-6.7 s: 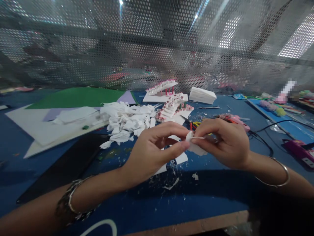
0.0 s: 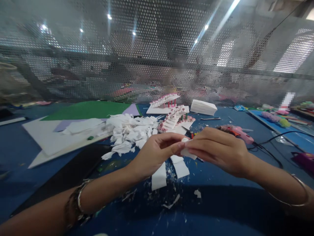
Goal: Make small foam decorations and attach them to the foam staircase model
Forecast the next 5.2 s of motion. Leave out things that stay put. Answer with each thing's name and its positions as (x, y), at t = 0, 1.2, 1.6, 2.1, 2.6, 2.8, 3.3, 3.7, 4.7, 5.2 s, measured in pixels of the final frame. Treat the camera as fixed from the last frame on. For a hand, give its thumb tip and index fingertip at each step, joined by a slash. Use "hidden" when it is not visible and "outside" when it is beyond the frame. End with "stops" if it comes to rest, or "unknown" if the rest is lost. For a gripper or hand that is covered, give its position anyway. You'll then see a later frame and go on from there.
small rolled white foam flower: (186, 144) (187, 146) (186, 144) (187, 147) (184, 148) (183, 146) (186, 150) (186, 151) (188, 149) (189, 154)
left hand: (187, 145)/(189, 142) (187, 152)/(192, 142) (184, 145)/(193, 139) (182, 147)/(189, 142) (186, 148)/(183, 144) (187, 146)/(183, 145) (190, 149)/(188, 146) (188, 159)/(195, 147) (187, 150)/(196, 146) (189, 160)/(195, 153)
right hand: (194, 154)/(186, 147) (189, 145)/(192, 146) (190, 144)/(192, 146) (189, 149)/(193, 148) (187, 157)/(187, 150) (191, 154)/(185, 152) (194, 156)/(190, 155) (189, 158)/(195, 160) (191, 153)/(197, 154) (190, 161)/(198, 160)

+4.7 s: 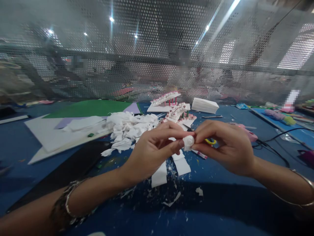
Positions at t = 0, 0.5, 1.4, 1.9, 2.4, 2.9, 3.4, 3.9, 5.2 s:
pink hot glue gun: (244, 131) (244, 131) (244, 131) (242, 115) (232, 116) (225, 121) (224, 124) (224, 125) (237, 119)
left hand: (187, 142)/(197, 138) (190, 153)/(196, 146) (183, 151)/(189, 145) (179, 143)/(185, 138) (182, 149)/(188, 142) (183, 154)/(189, 147) (184, 153)/(190, 146) (180, 148)/(186, 138) (187, 153)/(188, 144)
right hand: (192, 146)/(198, 147) (191, 154)/(199, 153) (236, 124)/(241, 127) (246, 126)/(248, 124) (234, 143)/(239, 125) (229, 143)/(232, 126) (230, 143)/(232, 126) (230, 140)/(235, 126) (199, 154)/(198, 151)

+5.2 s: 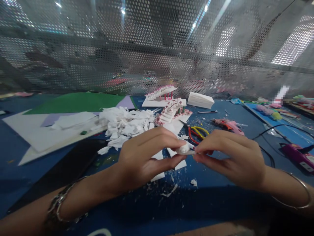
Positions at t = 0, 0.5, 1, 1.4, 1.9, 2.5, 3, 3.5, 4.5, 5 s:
small rolled white foam flower: (184, 149) (185, 149) (186, 150) (183, 144) (186, 153) (189, 168) (187, 157) (186, 155) (183, 145) (184, 148)
left hand: (184, 156)/(185, 149) (185, 154)/(187, 149) (186, 155)/(192, 151) (182, 151)/(185, 140) (184, 160)/(187, 153) (188, 172)/(187, 165) (184, 158)/(182, 154) (187, 161)/(192, 149) (183, 150)/(179, 141) (189, 154)/(184, 145)
right hand: (195, 157)/(195, 154) (194, 151)/(193, 150) (194, 152)/(196, 154) (199, 138)/(201, 140) (188, 160)/(189, 152) (192, 167)/(191, 164) (195, 158)/(193, 154) (192, 155)/(193, 153) (195, 149)/(191, 147) (191, 154)/(187, 148)

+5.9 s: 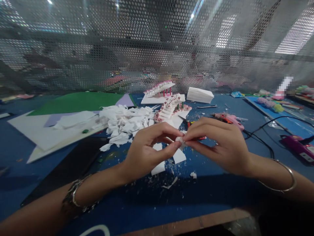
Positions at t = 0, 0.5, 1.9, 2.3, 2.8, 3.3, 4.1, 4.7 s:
small rolled white foam flower: (180, 140) (181, 143) (182, 148) (184, 140) (182, 135) (179, 136) (180, 136) (176, 148)
left hand: (181, 143)/(184, 139) (180, 142)/(186, 139) (174, 153)/(182, 156) (175, 148)/(181, 150) (181, 137)/(177, 133) (181, 133)/(180, 132) (182, 134)/(184, 138) (176, 148)/(176, 148)
right hand: (187, 143)/(184, 143) (191, 152)/(184, 150) (184, 151)/(182, 146) (181, 144)/(181, 135) (182, 147)/(179, 127) (185, 143)/(180, 142) (184, 139)/(183, 141) (195, 128)/(200, 126)

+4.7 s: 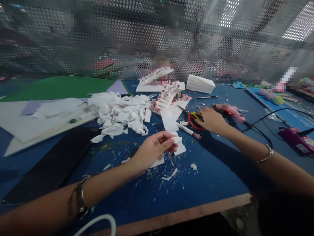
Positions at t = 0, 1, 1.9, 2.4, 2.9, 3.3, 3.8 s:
small rolled white foam flower: (176, 140) (171, 136) (177, 141) (177, 140) (180, 143) (179, 147) (175, 144)
red and yellow handled scissors: (193, 118) (200, 137) (193, 145) (194, 145) (193, 146) (194, 147) (211, 125)
left hand: (176, 140)/(175, 141) (168, 139)/(170, 141) (178, 145)/(175, 146) (177, 144)/(174, 143) (181, 148)/(176, 148) (179, 146)/(176, 149) (174, 146)/(176, 146)
right hand: (195, 119)/(200, 118) (192, 162)/(198, 139) (184, 165)/(194, 147) (186, 156)/(201, 151) (184, 167)/(196, 146) (186, 154)/(200, 151) (211, 128)/(221, 132)

